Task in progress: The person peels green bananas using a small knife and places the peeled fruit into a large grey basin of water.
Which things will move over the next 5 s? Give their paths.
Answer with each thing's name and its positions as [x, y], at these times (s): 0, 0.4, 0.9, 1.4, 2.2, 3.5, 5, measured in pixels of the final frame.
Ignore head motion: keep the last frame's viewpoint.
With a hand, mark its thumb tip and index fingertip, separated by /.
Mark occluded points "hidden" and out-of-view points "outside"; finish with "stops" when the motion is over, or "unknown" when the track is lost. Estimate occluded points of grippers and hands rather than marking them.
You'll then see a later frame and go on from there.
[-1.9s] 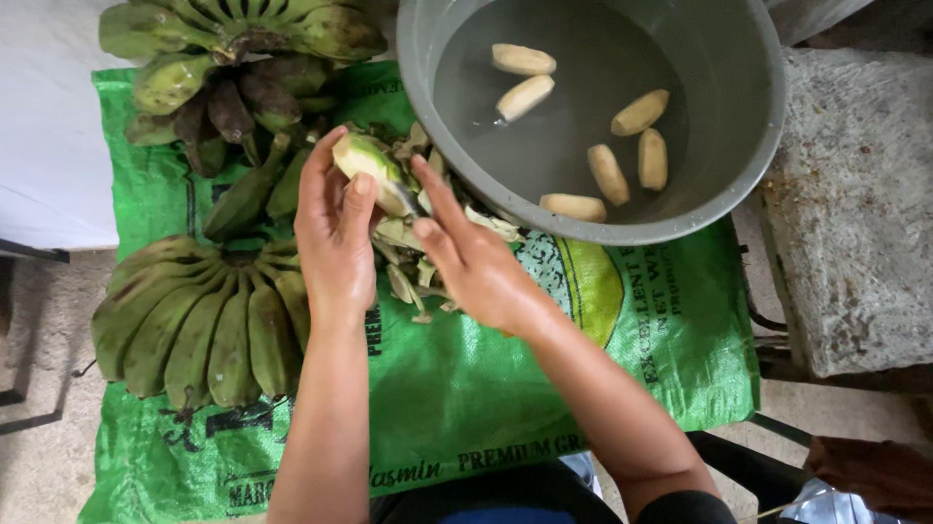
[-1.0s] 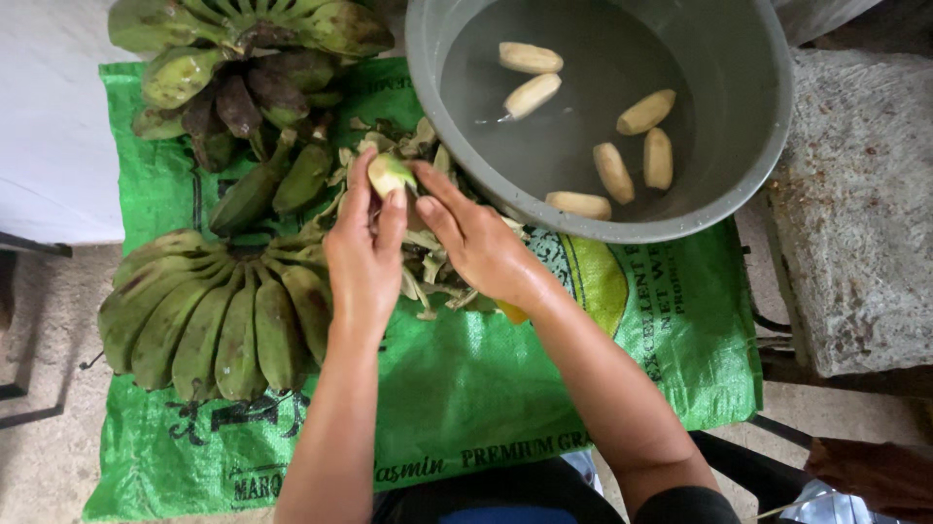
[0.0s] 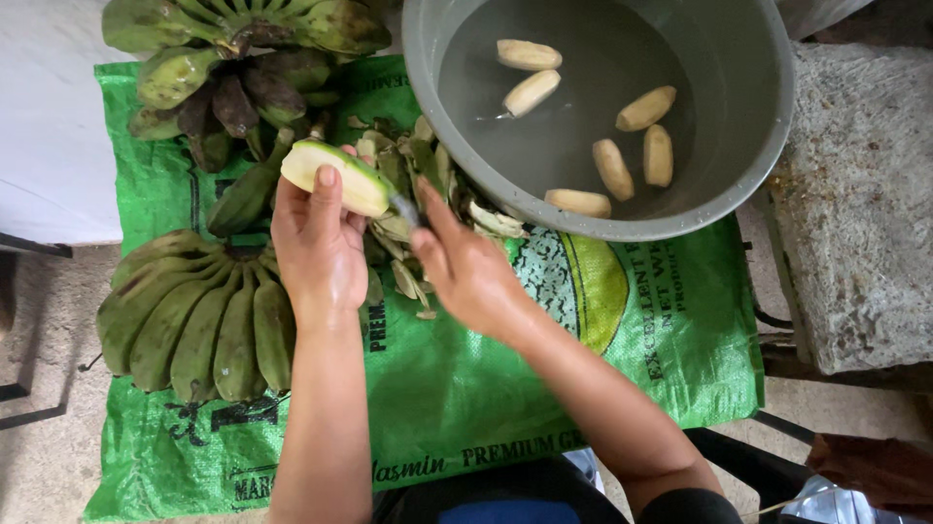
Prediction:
pale banana: [338, 179] [345, 181] [349, 185] [361, 171] [377, 189] [353, 183] [367, 186]
small knife with yellow handle: [410, 215] [399, 239] [412, 225] [418, 221] [423, 205] [411, 226] [446, 265]
left hand: [323, 173]/[323, 151] [338, 186]/[311, 158] [341, 190]/[311, 162] [359, 195]/[323, 141] [401, 232]/[338, 178] [316, 204]/[305, 143] [375, 192]/[376, 175]
right hand: [419, 235]/[431, 178] [400, 262]/[420, 186] [409, 242]/[413, 181] [417, 240]/[433, 167] [428, 230]/[445, 165] [418, 244]/[425, 161] [420, 238]/[421, 192]

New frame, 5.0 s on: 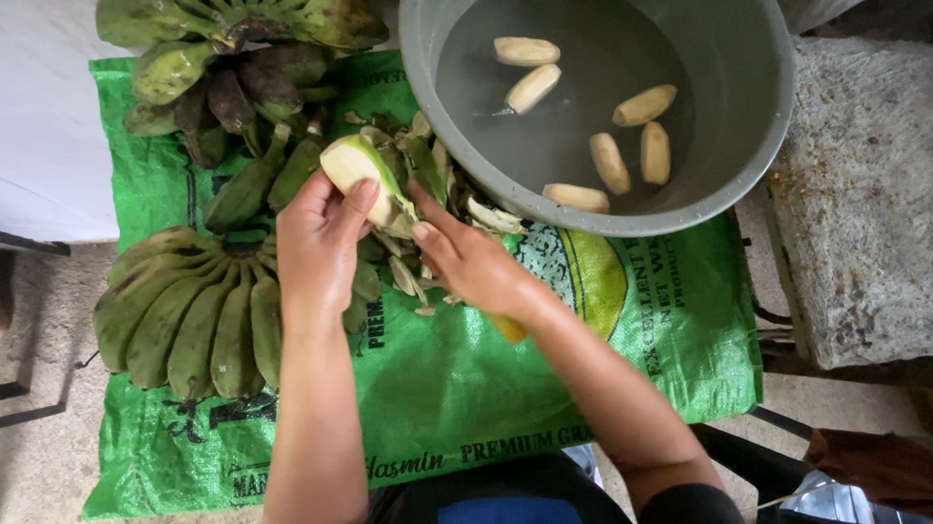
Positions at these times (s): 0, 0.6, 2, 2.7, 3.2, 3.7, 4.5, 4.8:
pale banana: [364, 179] [374, 172] [385, 171] [394, 173] [394, 184] [376, 174] [386, 215] [386, 204]
small knife with yellow handle: [445, 259] [416, 204] [415, 193] [415, 182] [471, 245] [414, 194] [488, 254] [479, 242]
left hand: [373, 185]/[373, 168] [386, 189]/[377, 162] [388, 191]/[370, 151] [401, 196]/[387, 154] [404, 205]/[384, 162] [396, 192]/[373, 157] [385, 228]/[389, 185] [388, 219]/[399, 183]
right hand: [418, 232]/[420, 186] [412, 208]/[416, 148] [420, 211]/[434, 147] [418, 195]/[417, 138] [437, 188]/[415, 156] [418, 206]/[420, 152] [445, 220]/[424, 201] [460, 207]/[446, 228]

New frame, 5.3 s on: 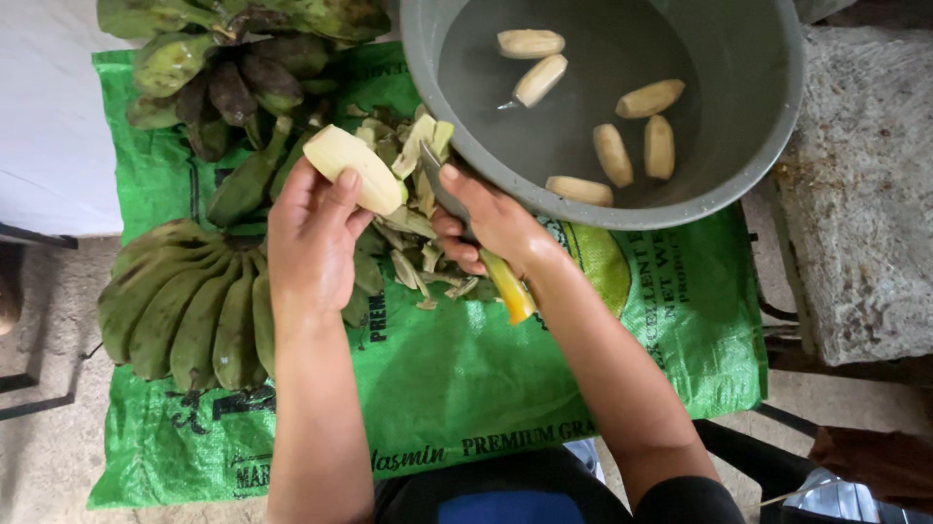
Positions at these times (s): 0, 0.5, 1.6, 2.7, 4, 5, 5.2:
pale banana: [354, 169] [352, 163] [356, 179] [393, 212] [382, 209] [385, 215] [392, 218]
small knife with yellow handle: [469, 226] [461, 273] [463, 269] [422, 227] [411, 259] [407, 251] [414, 254]
left hand: [348, 175]/[347, 146] [349, 167]/[336, 147] [358, 194]/[343, 152] [367, 196]/[394, 166] [347, 192]/[384, 182] [352, 202]/[382, 187] [360, 205]/[387, 187]
right hand: [443, 168]/[454, 221] [434, 209]/[417, 203] [439, 209]/[425, 185] [416, 245]/[431, 160] [403, 282]/[416, 200] [405, 274]/[418, 196] [413, 278]/[420, 191]

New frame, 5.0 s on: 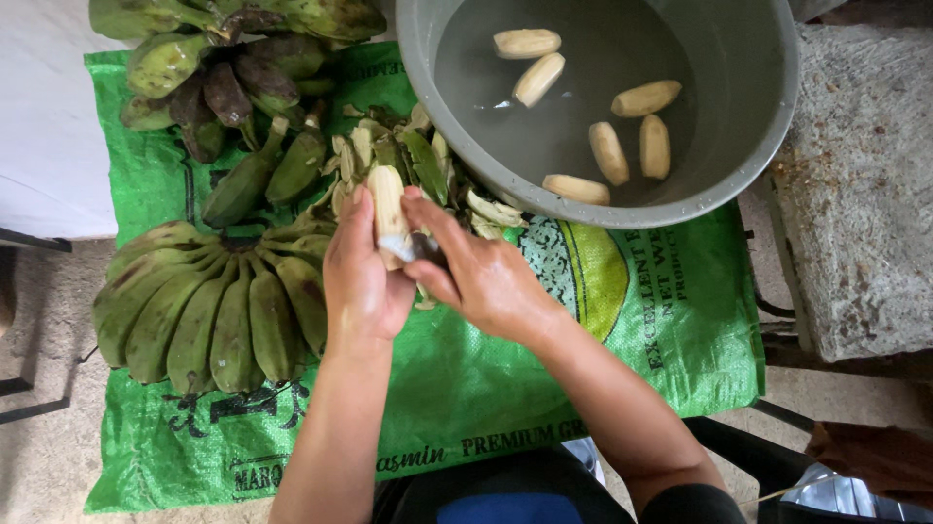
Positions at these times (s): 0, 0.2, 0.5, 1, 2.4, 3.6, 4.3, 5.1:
pale banana: [388, 213] [395, 216] [397, 219] [409, 239] [393, 195] [400, 206] [404, 213] [400, 217]
small knife with yellow handle: [411, 249] [418, 252] [420, 250] [427, 236] [425, 233] [423, 243] [434, 223] [426, 228]
left hand: [355, 199]/[384, 184] [363, 202]/[390, 183] [364, 197]/[394, 175] [383, 210]/[415, 186] [364, 197]/[376, 156] [382, 207]/[398, 173] [410, 230]/[390, 179] [411, 235]/[379, 183]
right hand: [408, 272]/[422, 193] [416, 276]/[424, 189] [418, 273]/[428, 182] [424, 256]/[422, 170] [427, 252]/[436, 173] [426, 268]/[433, 186] [436, 242]/[438, 170] [425, 248]/[430, 172]

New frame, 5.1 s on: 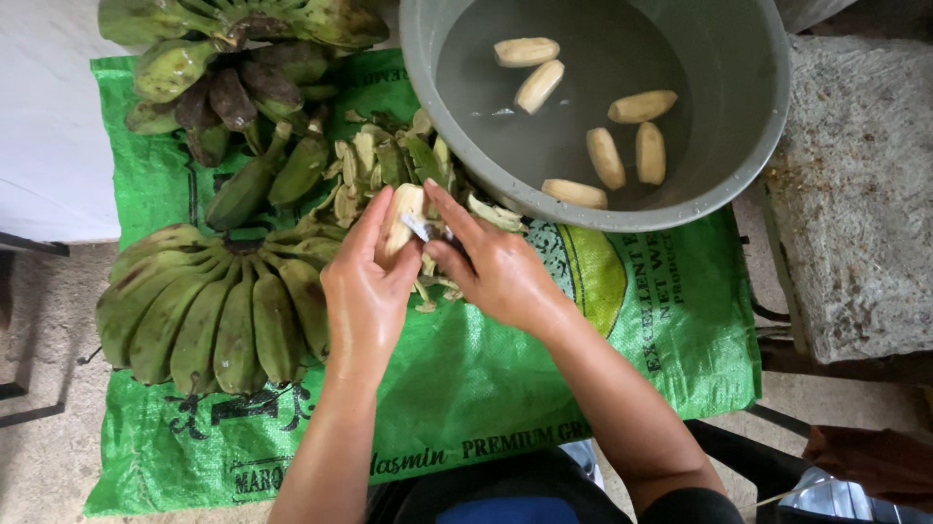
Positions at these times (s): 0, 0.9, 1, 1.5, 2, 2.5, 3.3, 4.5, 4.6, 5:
pale banana: [404, 221] [396, 216] [398, 219] [407, 219] [393, 216] [400, 229] [406, 228] [448, 108] [509, 65] [520, 83]
small knife with yellow handle: [429, 231] [428, 224] [420, 234] [451, 198] [424, 253] [424, 249] [431, 237] [464, 234] [465, 240] [477, 244]
left hand: [414, 239]/[383, 188] [413, 238]/[382, 181] [411, 243]/[367, 180] [419, 253]/[391, 189] [354, 199]/[383, 185] [373, 208]/[392, 179] [375, 205]/[396, 179] [462, 151]/[404, 72] [518, 98]/[489, 19] [563, 95]/[558, 64]
right hand: [428, 251]/[434, 176] [434, 247]/[446, 175] [427, 256]/[445, 182] [450, 213]/[450, 165] [429, 274]/[432, 192] [423, 271]/[427, 191] [429, 261]/[425, 191] [462, 258]/[471, 195] [464, 257]/[469, 201] [458, 257]/[480, 213]

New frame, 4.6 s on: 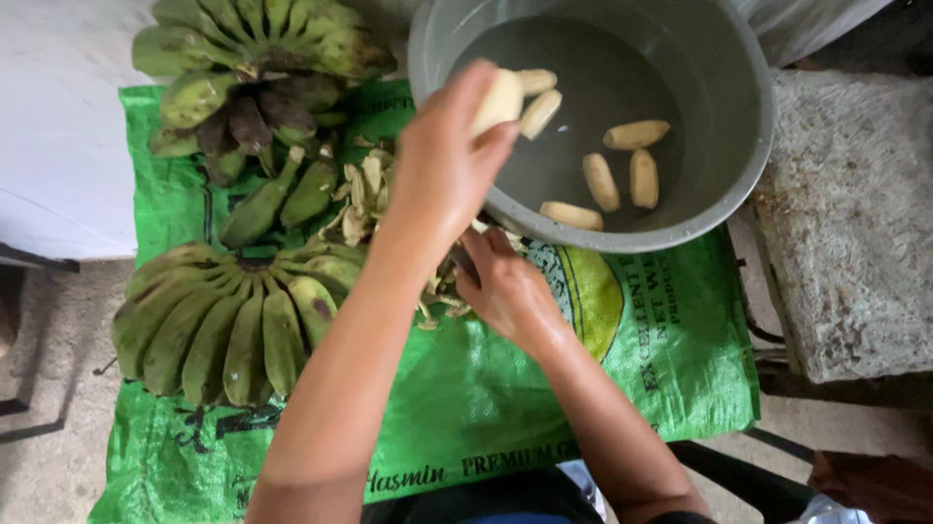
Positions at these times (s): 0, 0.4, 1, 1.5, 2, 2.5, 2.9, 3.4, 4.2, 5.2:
pale banana: [496, 102] [505, 118] [520, 145] stops
small knife with yellow handle: [462, 259] [474, 263] [457, 250] [457, 242] [460, 241] [462, 239] [464, 226] [409, 228] [380, 177] [393, 180]
green banana with stem: [311, 192] [311, 192] [311, 192] [311, 192] [321, 182] [312, 151] [413, 217] [394, 231] [332, 170] [373, 174]
left hand: [510, 127]/[482, 58] [554, 124]/[548, 96] [419, 214]/[378, 169] [294, 186]/[287, 145] [327, 216]/[297, 189] [334, 159]/[296, 141] [427, 240]/[401, 213] [419, 246]/[387, 224] [393, 192]/[365, 142] [410, 208]/[366, 147]
right hand: [461, 274]/[466, 222] [456, 275]/[477, 233] [461, 283]/[479, 210] [469, 269]/[468, 224] [467, 266]/[472, 221] [467, 262]/[476, 221] [477, 252]/[468, 230] [431, 250]/[431, 206] [406, 201]/[410, 134] [422, 203]/[426, 154]

